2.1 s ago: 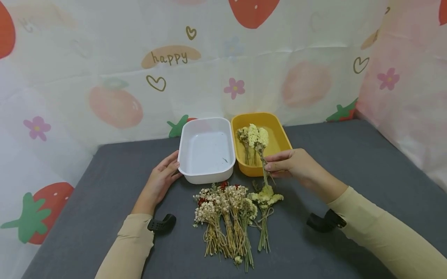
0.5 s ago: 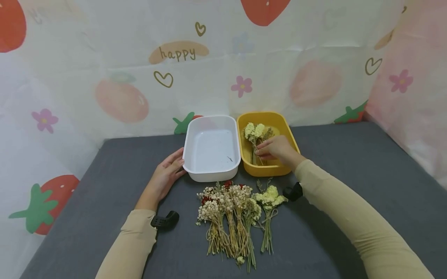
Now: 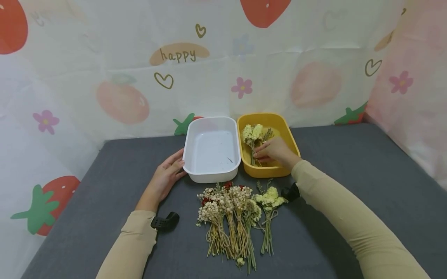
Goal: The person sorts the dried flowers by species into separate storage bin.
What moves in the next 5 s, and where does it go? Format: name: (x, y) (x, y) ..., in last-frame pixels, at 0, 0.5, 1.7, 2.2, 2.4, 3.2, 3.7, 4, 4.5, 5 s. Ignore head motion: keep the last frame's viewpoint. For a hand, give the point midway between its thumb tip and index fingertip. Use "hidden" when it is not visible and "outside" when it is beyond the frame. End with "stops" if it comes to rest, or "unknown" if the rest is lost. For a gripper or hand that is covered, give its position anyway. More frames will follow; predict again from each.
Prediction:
right hand: (249, 152) (249, 150) (268, 186) (269, 207) (270, 211) (268, 219) (263, 219) (260, 218) (259, 213) (257, 212)

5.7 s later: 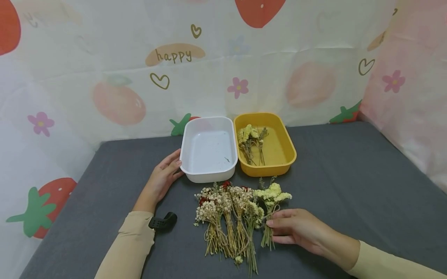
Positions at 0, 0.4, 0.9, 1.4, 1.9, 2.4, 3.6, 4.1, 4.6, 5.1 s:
full yellow dried flower bunch: (270, 209) (273, 208) (269, 204) (271, 177) (272, 143) (273, 127) (264, 138) (258, 140) stops
right hand: (261, 216) (265, 215) (264, 210) (266, 184) (268, 152) (268, 136) (259, 143) (253, 146) (253, 148) (260, 143)

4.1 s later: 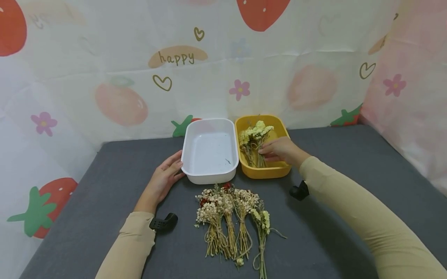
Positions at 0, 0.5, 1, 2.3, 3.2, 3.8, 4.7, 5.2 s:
slender yellow dried flower bunch: (263, 237) (263, 237) (263, 237) (263, 237) (263, 237) (261, 238) (254, 236) (251, 232)
right hand: (254, 148) (254, 149) (261, 145) (273, 198) (266, 236) (262, 236) (255, 232) (253, 226)

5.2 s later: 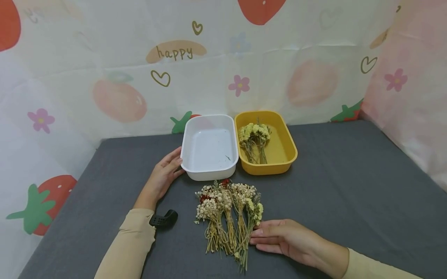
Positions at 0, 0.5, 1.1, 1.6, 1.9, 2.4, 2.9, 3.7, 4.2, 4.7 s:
slender yellow dried flower bunch: (250, 229) (253, 225) (254, 224) (259, 223) (263, 217) (264, 196) (257, 172) (264, 139) (257, 133) (252, 136)
right hand: (253, 223) (253, 220) (252, 221) (252, 222) (255, 218) (257, 198) (253, 176) (261, 144) (253, 136) (248, 139)

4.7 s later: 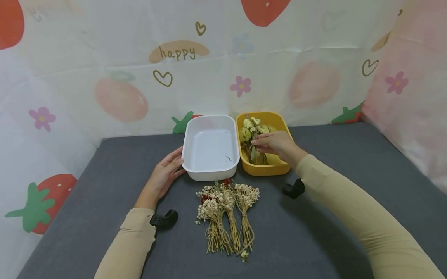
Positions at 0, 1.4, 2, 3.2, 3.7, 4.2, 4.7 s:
right hand: (249, 139) (250, 149) (257, 161) (249, 208) (243, 209) (238, 212) (243, 209)

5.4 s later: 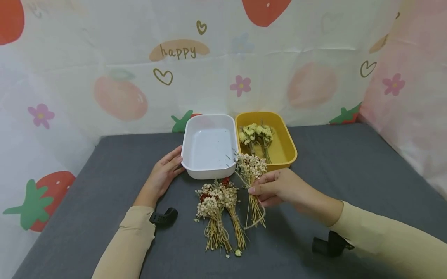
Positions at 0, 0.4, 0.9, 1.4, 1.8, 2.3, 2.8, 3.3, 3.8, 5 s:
cream dried flower bunch: (252, 184) (240, 163) (220, 145) (210, 136) (204, 139) (202, 146) (201, 151) stops
right hand: (245, 187) (234, 165) (214, 149) (205, 139) (201, 142) (199, 149) (198, 154) (200, 153) (199, 151) (233, 189)

